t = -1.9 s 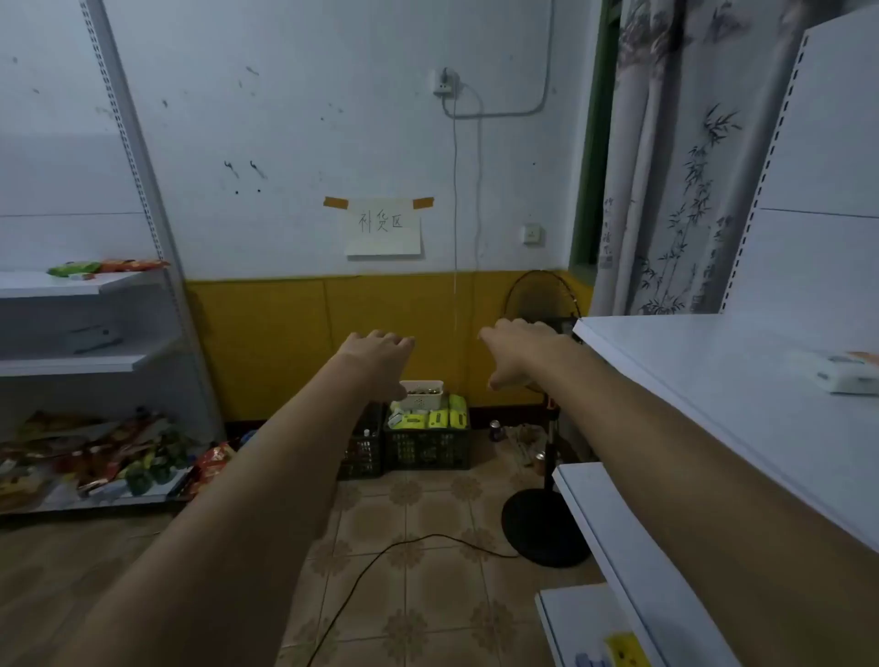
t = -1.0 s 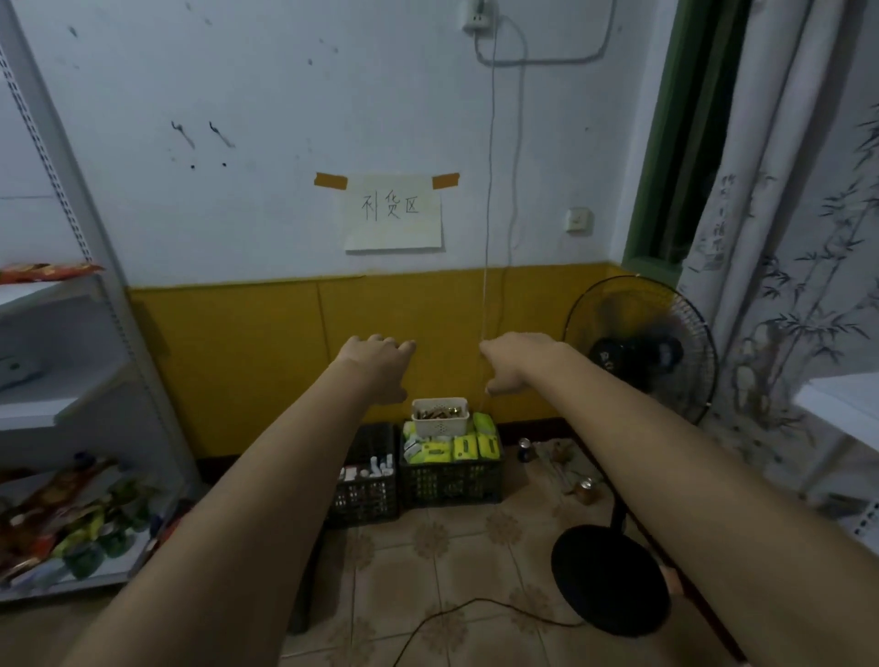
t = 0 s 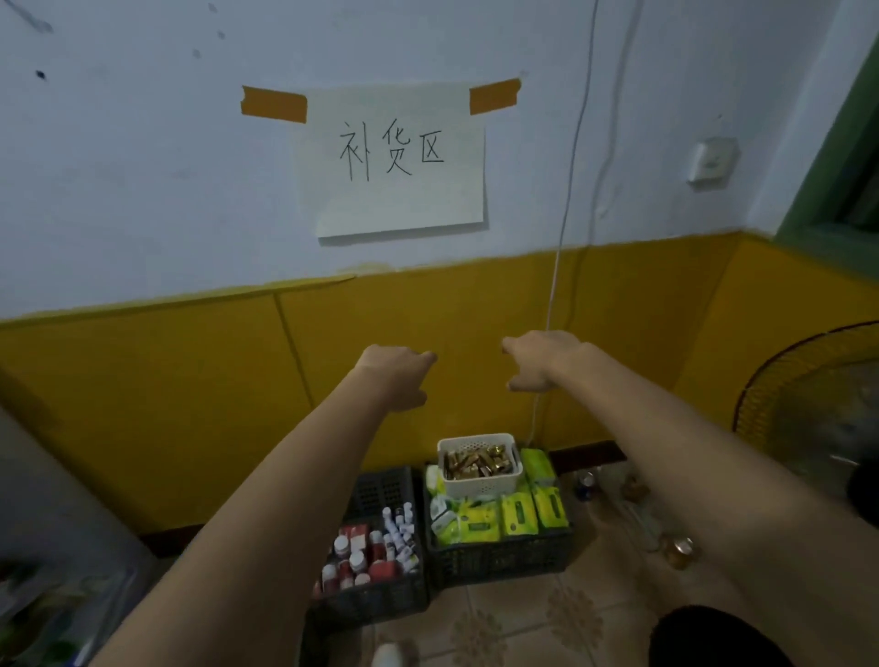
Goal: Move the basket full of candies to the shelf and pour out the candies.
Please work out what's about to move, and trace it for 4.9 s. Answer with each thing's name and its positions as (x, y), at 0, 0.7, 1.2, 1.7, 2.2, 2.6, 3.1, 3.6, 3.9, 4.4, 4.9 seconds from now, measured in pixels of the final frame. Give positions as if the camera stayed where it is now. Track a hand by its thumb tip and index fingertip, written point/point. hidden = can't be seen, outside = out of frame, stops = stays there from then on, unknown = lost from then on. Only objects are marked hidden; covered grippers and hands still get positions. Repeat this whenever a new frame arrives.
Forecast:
white perforated plastic basket: (479, 465) (479, 465) (477, 464) (473, 463) (468, 454) (472, 516) outside hidden hidden hidden hidden
pile of assorted wrapped candies: (479, 461) (479, 461) (476, 461) (473, 458) (468, 442) (471, 501) outside hidden hidden hidden hidden
left hand: (426, 390)/(434, 348) (422, 438)/(420, 439) (441, 461)/(443, 458) (438, 454)/(439, 450) (433, 417)/(436, 416) (460, 429)/(461, 443) outside unknown
right hand: (506, 382)/(503, 344) (492, 443)/(510, 429) (509, 447)/(526, 447) (509, 453)/(510, 455) (507, 468)/(507, 469) (493, 567)/(496, 564) outside unknown

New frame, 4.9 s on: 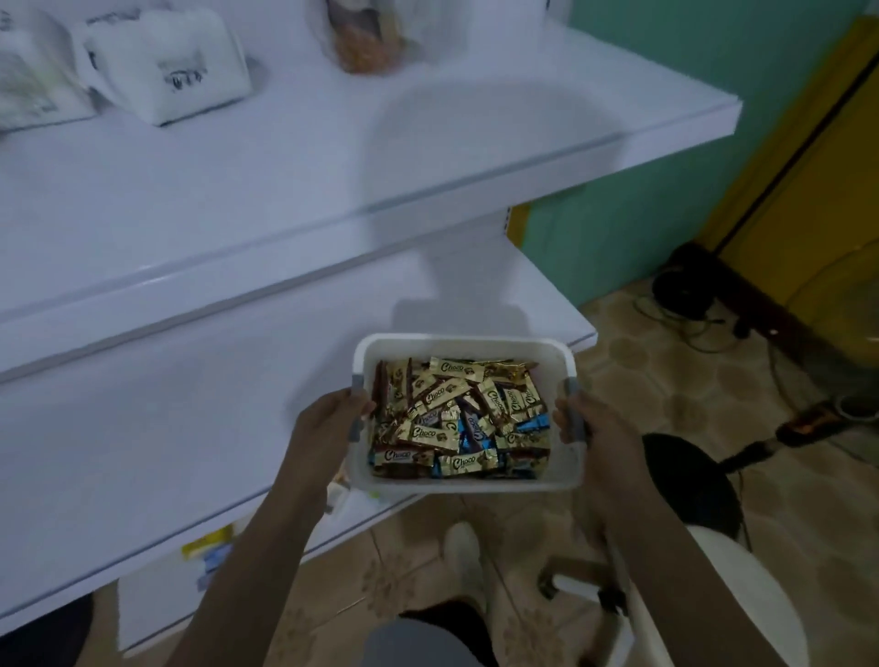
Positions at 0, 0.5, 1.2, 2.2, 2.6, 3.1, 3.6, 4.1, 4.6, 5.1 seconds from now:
white perforated plastic basket: (467, 413) (513, 298) (477, 313) (471, 340) (469, 339) (468, 339) (466, 338) (422, 279) (409, 277) (406, 262)
pile of assorted wrapped candies: (460, 419) (509, 306) (476, 324) (473, 334) (473, 334) (466, 334) (464, 335) (424, 287) (415, 289) (419, 308)
left hand: (359, 390)/(376, 397) (431, 293)/(442, 300) (434, 355)/(430, 352) (420, 360)/(422, 362) (417, 357)/(420, 358) (416, 358)/(422, 350) (410, 352)/(420, 360) (363, 294)/(353, 300) (360, 293)/(346, 297) (335, 286)/(345, 286)
right hand: (564, 399)/(556, 402) (585, 274)/(586, 275) (514, 277)/(506, 267) (498, 279)/(504, 295) (499, 281)/(501, 289) (497, 285)/(494, 283) (496, 281)/(493, 283) (465, 240)/(467, 251) (453, 226)/(454, 244) (460, 242)/(461, 250)

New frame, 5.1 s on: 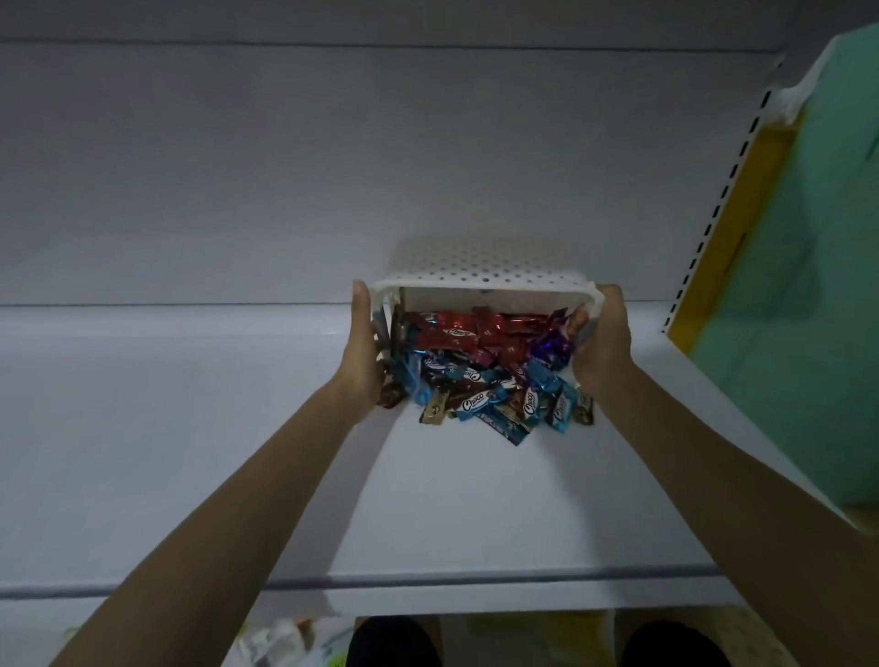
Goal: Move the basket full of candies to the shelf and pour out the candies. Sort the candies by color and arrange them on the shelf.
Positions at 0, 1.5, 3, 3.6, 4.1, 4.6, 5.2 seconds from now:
white perforated plastic basket: (488, 293) (601, 314) (768, 536) (696, 595) (680, 599) (664, 603) (664, 603)
left hand: (361, 286)/(390, 311) (496, 326)/(499, 279) (861, 524)/(870, 508) (728, 528)/(725, 504) unknown
right hand: (587, 290)/(585, 299) (803, 206)/(722, 240) (785, 593)/(790, 588) (748, 649)/(750, 650) unknown

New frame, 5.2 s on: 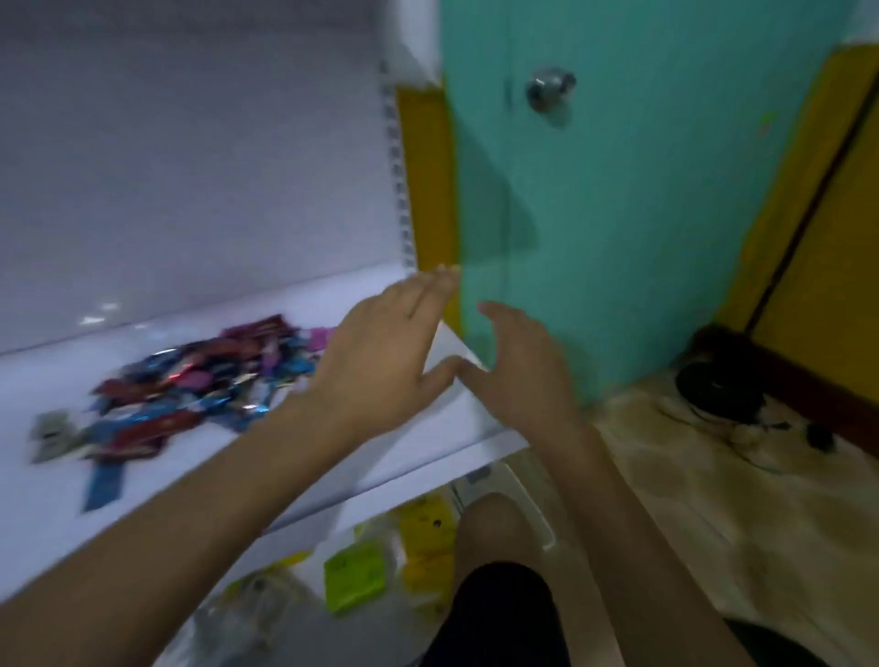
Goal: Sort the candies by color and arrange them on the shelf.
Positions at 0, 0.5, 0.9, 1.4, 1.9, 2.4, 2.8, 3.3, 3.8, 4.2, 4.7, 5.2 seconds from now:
red wrapped candy: hidden hidden hidden hidden hidden hidden hidden (116, 336) outside outside outside outside
blue wrapped candy: hidden hidden hidden hidden hidden hidden hidden (96, 313) outside outside outside outside
left hand: (457, 356)/(442, 278) (150, 476)/(60, 410) (130, 465)/(40, 416) (133, 456)/(71, 413) (131, 460)/(101, 401) (151, 463)/(176, 366) (153, 425)/(187, 407) (82, 337)/(100, 340) outside outside outside outside
right hand: (450, 357)/(480, 299) (181, 433)/(211, 361) (170, 424)/(172, 377) (177, 426)/(192, 392) (153, 432)/(168, 384) (142, 427)/(168, 377) (164, 409)/(177, 379) (115, 391)/(156, 360) outside outside outside outside

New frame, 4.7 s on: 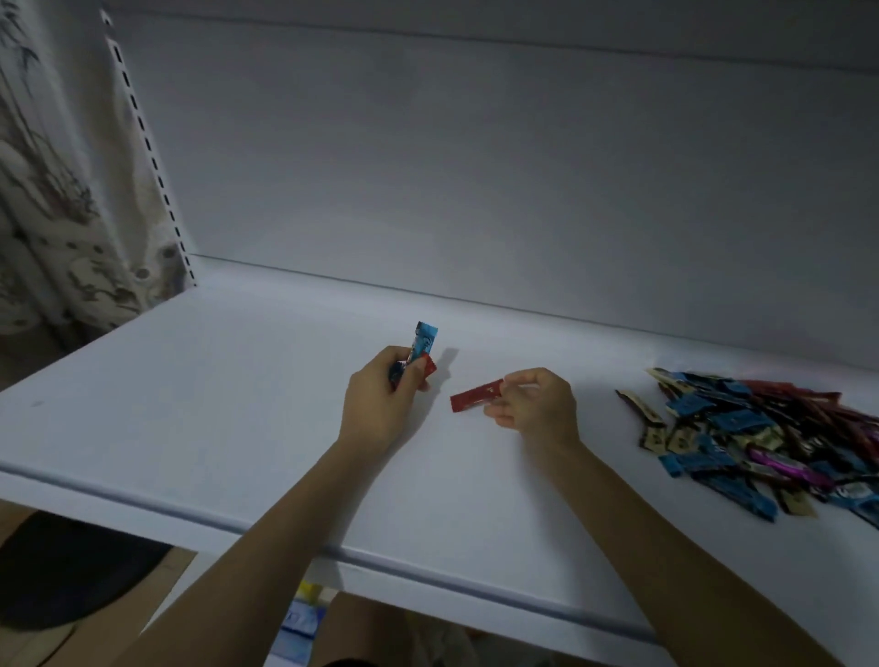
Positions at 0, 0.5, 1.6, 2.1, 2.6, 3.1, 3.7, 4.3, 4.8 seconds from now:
red wrapped candy: (478, 396) (462, 391) (417, 334) stops
red wrapped candy: (427, 366) (425, 365) (404, 350) (427, 334) (415, 342) stops
blue wrapped candy: (422, 344) (419, 341) (383, 337) (378, 350) (442, 352) (503, 386) (516, 352) stops
blue wrapped candy: hidden hidden hidden hidden (393, 371) (430, 395) (489, 381) (538, 366) (538, 366)
blue wrapped candy: hidden hidden hidden hidden hidden hidden hidden (443, 383) (481, 359)
left hand: (418, 353)/(422, 358) (417, 352)/(419, 351) (394, 341)/(393, 348) (366, 350)/(380, 362) (414, 350)/(421, 344) (422, 368)/(413, 347) (480, 373)/(486, 368) (462, 383)/(460, 339) (479, 372)/(491, 368)
right hand: (507, 384)/(506, 381) (456, 405)/(455, 401) (426, 332)/(428, 317) (445, 335)/(435, 341) (435, 335)/(429, 340) (506, 373)/(515, 350) (486, 385)/(488, 363) (450, 414)/(464, 404) (477, 382)/(472, 378)

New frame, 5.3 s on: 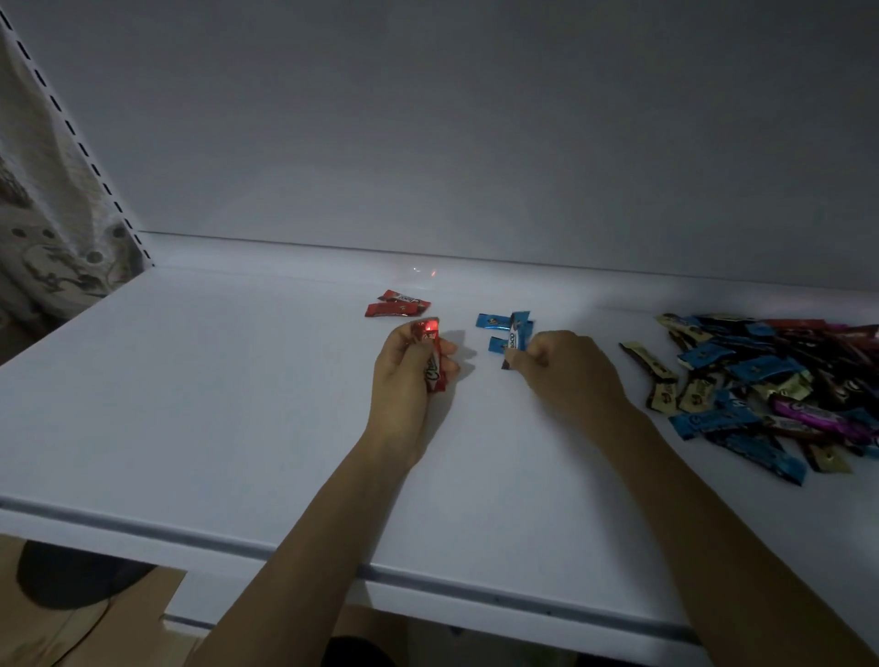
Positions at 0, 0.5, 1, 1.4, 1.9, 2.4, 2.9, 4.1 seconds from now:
red wrapped candy: (431, 355) (447, 342) (462, 352) (385, 312) (369, 304) stops
blue wrapped candy: (518, 337) (499, 320) stops
left hand: (427, 341)/(443, 330) (450, 348)/(450, 314) (446, 351)/(442, 325) (374, 378)/(348, 339) (381, 367)/(354, 322) (625, 420)/(599, 348) (808, 480)/(756, 363) (736, 355)/(740, 336)
right hand: (514, 349)/(539, 375) (494, 357)/(497, 336) (482, 352)/(481, 352) (403, 307)/(405, 315) (378, 311)/(384, 289) (637, 355)/(629, 331) (819, 428)/(794, 403) (788, 456)/(769, 409)

